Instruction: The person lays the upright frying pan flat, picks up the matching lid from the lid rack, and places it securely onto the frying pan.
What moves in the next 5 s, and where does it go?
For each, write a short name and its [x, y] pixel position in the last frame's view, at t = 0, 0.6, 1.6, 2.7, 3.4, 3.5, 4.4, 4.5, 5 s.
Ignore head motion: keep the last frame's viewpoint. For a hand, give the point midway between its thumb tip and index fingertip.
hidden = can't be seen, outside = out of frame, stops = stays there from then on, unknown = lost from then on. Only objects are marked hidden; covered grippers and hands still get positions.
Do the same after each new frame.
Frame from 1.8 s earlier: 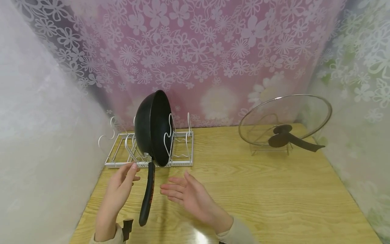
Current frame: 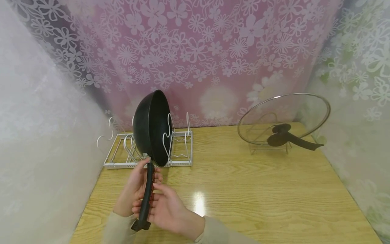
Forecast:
black frying pan: [152, 129] [152, 129] [152, 129] [152, 128] [151, 122] [151, 121] [148, 116] [148, 115] [145, 112]
right hand: [149, 189] [145, 196] [143, 197] [148, 201] [148, 204] [148, 205] [147, 209] [148, 209] [148, 214]

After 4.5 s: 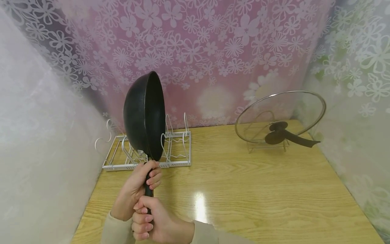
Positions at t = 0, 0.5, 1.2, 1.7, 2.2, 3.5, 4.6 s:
black frying pan: [144, 117] [142, 113] [136, 107] [135, 103] [138, 101] [144, 103] [148, 104]
right hand: [146, 210] [146, 214] [144, 220] [144, 224] [144, 225] [147, 225] [147, 222]

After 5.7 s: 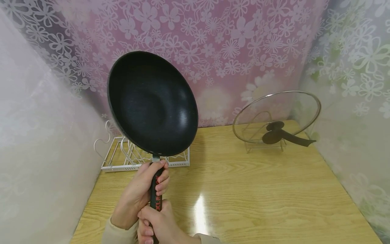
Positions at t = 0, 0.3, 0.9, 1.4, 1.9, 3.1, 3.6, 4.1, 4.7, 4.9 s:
black frying pan: [152, 104] [152, 106] [154, 108] [156, 110] [158, 113] [171, 119] [172, 119] [173, 119] [171, 118] [170, 117]
left hand: [171, 164] [172, 164] [172, 164] [170, 164] [169, 163] [167, 162] [167, 162] [165, 161] [163, 162] [162, 162]
right hand: [148, 218] [149, 218] [149, 218] [147, 217] [146, 218] [144, 219] [153, 223] [182, 171] [224, 99] [227, 95]

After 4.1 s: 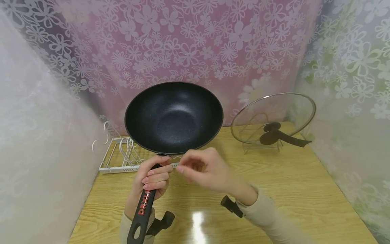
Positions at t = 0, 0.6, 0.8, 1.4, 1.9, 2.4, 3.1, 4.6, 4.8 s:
black frying pan: [174, 119] [172, 118] [171, 117] [173, 117] [175, 117] [178, 119] [185, 125] [208, 151] [213, 155]
left hand: [166, 160] [164, 161] [163, 161] [164, 161] [163, 161] [158, 161] [157, 166] [164, 190] [169, 191]
right hand: [183, 170] [223, 100] [226, 96] [224, 105] [228, 106] [232, 110] [242, 122] [267, 161] [270, 168]

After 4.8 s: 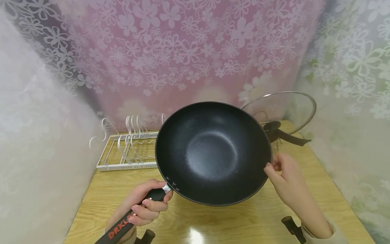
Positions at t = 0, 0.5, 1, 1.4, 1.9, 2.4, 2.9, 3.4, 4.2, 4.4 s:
black frying pan: [213, 154] [221, 166] [231, 174] [234, 176] [235, 179] [235, 181] [234, 182] [231, 183] [226, 183] [225, 183]
left hand: [168, 191] [176, 196] [187, 196] [191, 193] [195, 187] [196, 188] [195, 188] [191, 187] [182, 185] [182, 185]
right hand: [272, 167] [280, 184] [286, 195] [285, 199] [282, 205] [279, 208] [277, 208] [271, 212] [264, 216] [262, 217]

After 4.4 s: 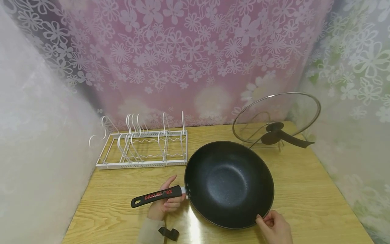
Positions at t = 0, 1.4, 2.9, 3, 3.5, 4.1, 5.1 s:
left hand: [184, 185] [186, 205] [205, 162] [208, 158] [216, 135] [228, 118] [258, 135]
right hand: [264, 218] [272, 208] [311, 151] [310, 148] [301, 139] [292, 136] [289, 136]

